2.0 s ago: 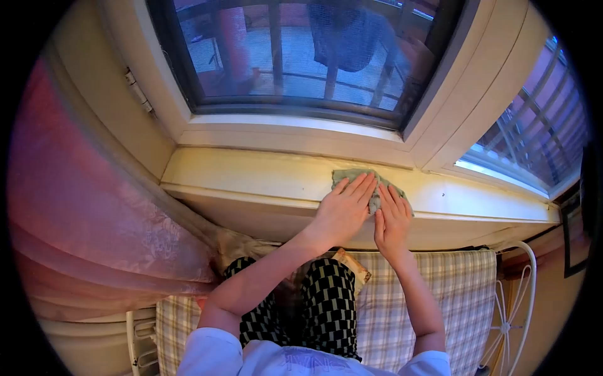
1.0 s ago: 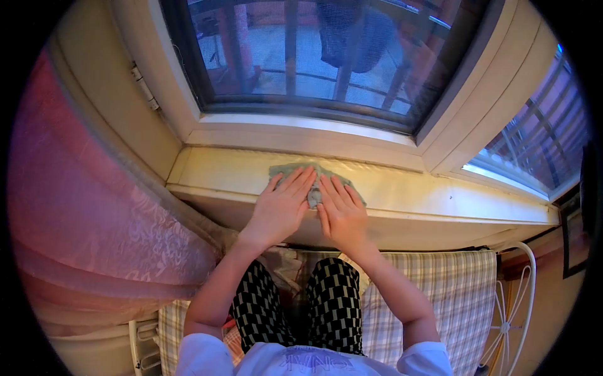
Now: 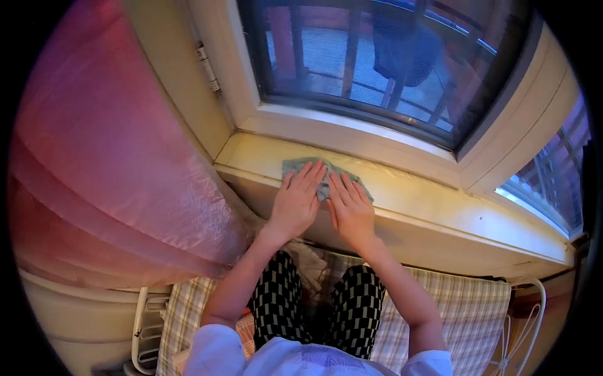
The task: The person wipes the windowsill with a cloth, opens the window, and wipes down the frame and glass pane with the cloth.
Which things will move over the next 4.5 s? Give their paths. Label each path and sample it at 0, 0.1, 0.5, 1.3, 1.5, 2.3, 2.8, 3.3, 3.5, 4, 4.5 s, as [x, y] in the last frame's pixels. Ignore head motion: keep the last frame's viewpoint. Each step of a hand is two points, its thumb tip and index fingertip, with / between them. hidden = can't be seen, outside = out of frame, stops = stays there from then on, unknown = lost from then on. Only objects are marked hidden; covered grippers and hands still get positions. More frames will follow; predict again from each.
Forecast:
grey-green cleaning cloth: [326, 180] [325, 183] [314, 185] [261, 172] [254, 170] [258, 172] [301, 183] [349, 193] [364, 196] [397, 201] [414, 191]
left hand: [313, 197]/[323, 167] [313, 200]/[321, 172] [302, 204]/[308, 177] [247, 188]/[252, 159] [240, 185]/[245, 157] [245, 185]/[248, 159] [288, 198]/[291, 171] [333, 206]/[340, 182] [349, 209]/[356, 186] [383, 214]/[393, 191] [403, 205]/[409, 180]
right hand: [331, 200]/[331, 179] [331, 204]/[331, 182] [325, 207]/[317, 187] [274, 194]/[264, 176] [267, 191]/[255, 174] [274, 197]/[262, 177] [319, 208]/[308, 189] [367, 216]/[360, 194] [378, 219]/[375, 198] [402, 220]/[404, 199] [418, 207]/[422, 187]

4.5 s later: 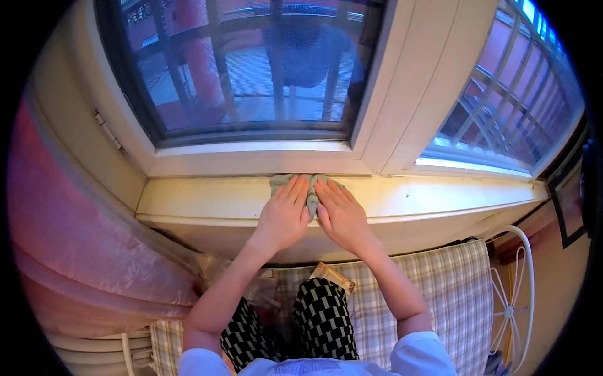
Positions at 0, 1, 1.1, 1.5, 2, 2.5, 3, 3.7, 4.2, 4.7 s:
grey-green cleaning cloth: [312, 193] [361, 202] [367, 203] [400, 195] [429, 147] [435, 135] [437, 154] [419, 229] [311, 268] [239, 251]
hinged window sash with glass pane: [245, 52] [245, 52] [245, 52] [245, 52] [245, 52] outside outside hidden hidden [22, 191]
left hand: [305, 210]/[304, 183] [355, 220]/[357, 202] [359, 205]/[355, 194] [399, 195]/[393, 178] unknown
right hand: [320, 207]/[319, 186] [371, 212]/[373, 197] [384, 202]/[380, 193] [421, 183]/[402, 167] [452, 137]/[441, 124] [449, 124]/[440, 114] [449, 139]/[440, 129] [433, 214]/[422, 203] [325, 250]/[310, 242] [240, 236]/[231, 229]

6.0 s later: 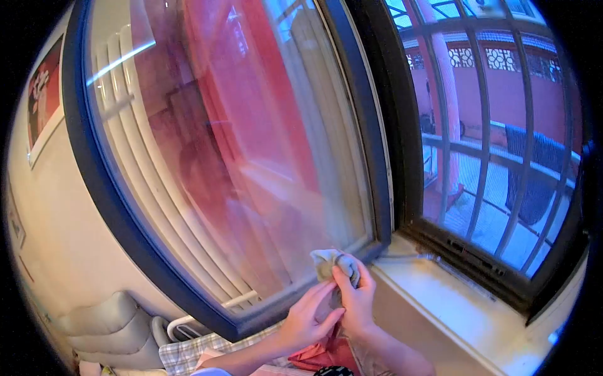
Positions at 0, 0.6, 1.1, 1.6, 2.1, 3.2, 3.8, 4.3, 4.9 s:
grey-green cleaning cloth: [334, 271] [169, 73] hidden hidden hidden hidden hidden hidden hidden
left hand: [340, 311]/[333, 282] [146, 84]/[163, 59] unknown
right hand: [339, 264]/[338, 254] [182, 67]/[190, 77] unknown

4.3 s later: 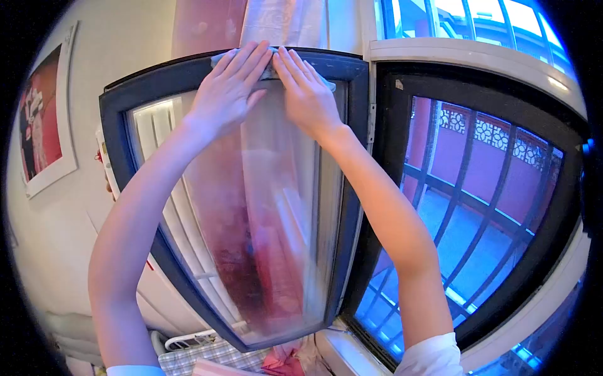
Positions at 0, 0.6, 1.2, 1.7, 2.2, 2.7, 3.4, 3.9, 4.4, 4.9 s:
grey-green cleaning cloth: [273, 69] [279, 69] [256, 67] [297, 68] [332, 68] [347, 66] [352, 66] [355, 67] [355, 86] [356, 72]
left hand: [262, 91]/[268, 49] [266, 89]/[275, 51] [247, 93]/[253, 52] [287, 91]/[297, 51] [324, 91]/[333, 55] [347, 90]/[352, 58] [350, 82]/[351, 53] [351, 88]/[360, 60] [351, 110]/[365, 82] [350, 96]/[363, 67]
right hand: [287, 85]/[276, 57] [286, 86]/[283, 53] [278, 89]/[260, 58] [301, 86]/[302, 56] [340, 82]/[338, 57] [357, 84]/[358, 60] [358, 75]/[357, 54] [362, 88]/[364, 63] [366, 112]/[369, 86] [364, 96]/[369, 70]

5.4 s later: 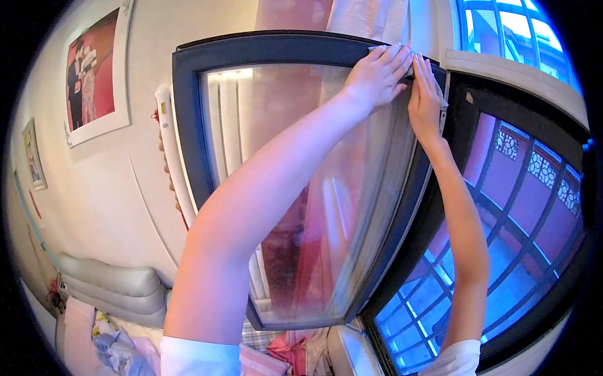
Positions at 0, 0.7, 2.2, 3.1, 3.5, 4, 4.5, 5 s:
grey-green cleaning cloth: [411, 71] [338, 56] [198, 68] [201, 126] [198, 142] [253, 131] [252, 134] [255, 139]
left hand: [402, 85]/[410, 54] [326, 75]/[335, 36] [195, 88]/[188, 54] [194, 156]/[189, 121] [192, 171]/[188, 139] [230, 155]/[242, 128] [239, 172]/[239, 136] [254, 174]/[242, 140]
right hand: [417, 79]/[415, 56] [347, 72]/[341, 40] [215, 77]/[192, 54] [221, 141]/[195, 120] [225, 157]/[197, 137] [276, 117]/[263, 105] [270, 149]/[261, 124] [271, 162]/[257, 132]

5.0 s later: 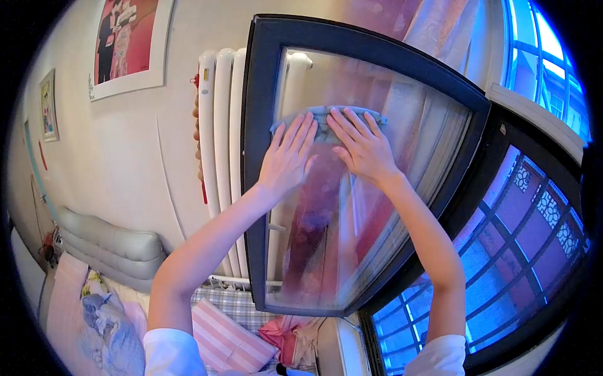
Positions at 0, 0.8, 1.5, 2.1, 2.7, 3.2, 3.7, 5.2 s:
grey-green cleaning cloth: [325, 125] [333, 71] [336, 110] [346, 133] [398, 107] [415, 108] [414, 139] [442, 135]
left hand: [314, 158]/[312, 122] [328, 101]/[323, 63] [323, 146]/[326, 110] [323, 166]/[334, 129] [373, 130]/[396, 101] [394, 134]/[412, 103] [392, 168]/[410, 137] [425, 153]/[446, 130]
right hand: [336, 150]/[330, 119] [343, 101]/[338, 67] unknown

